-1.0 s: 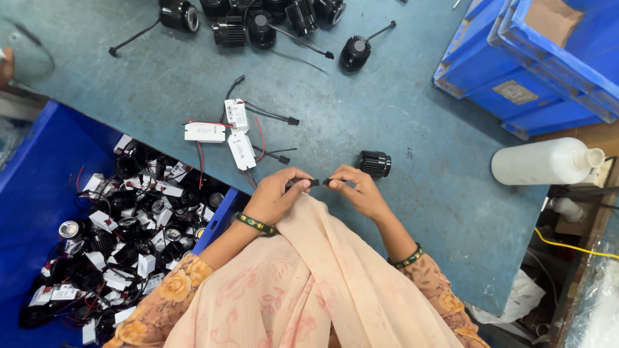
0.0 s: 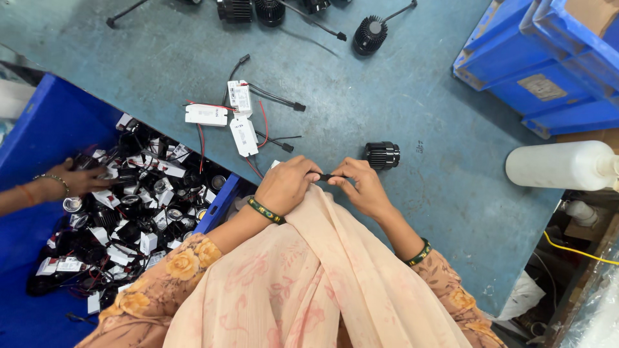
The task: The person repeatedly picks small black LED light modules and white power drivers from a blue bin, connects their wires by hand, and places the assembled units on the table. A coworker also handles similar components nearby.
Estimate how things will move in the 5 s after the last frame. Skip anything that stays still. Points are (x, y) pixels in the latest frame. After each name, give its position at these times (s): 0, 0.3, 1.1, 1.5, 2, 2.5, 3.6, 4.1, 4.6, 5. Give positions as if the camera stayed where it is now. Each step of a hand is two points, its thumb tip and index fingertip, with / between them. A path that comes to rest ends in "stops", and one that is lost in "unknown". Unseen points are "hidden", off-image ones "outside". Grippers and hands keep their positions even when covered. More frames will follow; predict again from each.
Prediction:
black LED light module: (382, 155) (382, 155) (382, 145) (384, 136) (230, 141) (150, 215) hidden hidden hidden hidden
white power driver with wires: (245, 136) (245, 136) (245, 136) (245, 136) (245, 136) (245, 136) (245, 136) (245, 136) (222, 109) (235, 122)
left hand: (316, 175)/(316, 173) (319, 174)/(318, 173) (315, 135)/(316, 123) (303, 147)/(305, 134) (153, 195)/(154, 176) (177, 230)/(130, 193) (188, 190)/(174, 181) (236, 154)/(226, 131) (221, 101)/(220, 92) (230, 107)/(230, 106)
right hand: (331, 180)/(332, 178) (331, 178)/(332, 178) (378, 163)/(393, 130) (377, 149)/(390, 121) (242, 163)/(229, 118) (180, 221)/(147, 190) (292, 202)/(292, 195) (284, 188)/(286, 181) (325, 174)/(325, 167) (357, 115)/(353, 114)

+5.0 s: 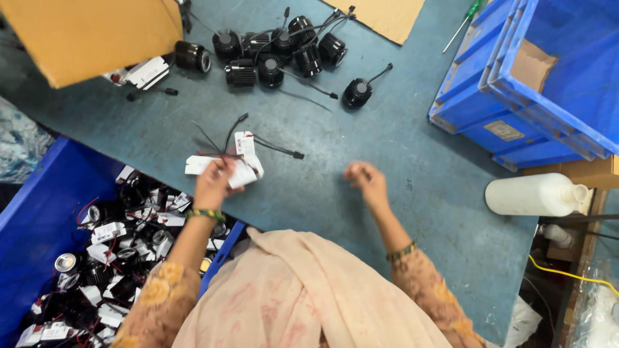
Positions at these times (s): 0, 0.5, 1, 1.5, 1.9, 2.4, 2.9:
black LED light module: (357, 94) (358, 92) (372, 199) (359, 220) hidden hidden hidden
white power driver with wires: (240, 174) (284, 197) (276, 192) (279, 188) (308, 229) hidden hidden
left hand: (235, 161)/(235, 160) (286, 192)/(285, 190) (270, 174)/(262, 165) (291, 206)/(294, 197) (313, 211)/(317, 204) (317, 228)/(320, 226) (320, 231)/(323, 226)
right hand: (351, 161)/(346, 161) (386, 45)/(374, 47) (399, 151)/(386, 153) (356, 203)/(351, 199) (345, 221)/(341, 220) (344, 232)/(342, 230) (341, 235)/(341, 234)

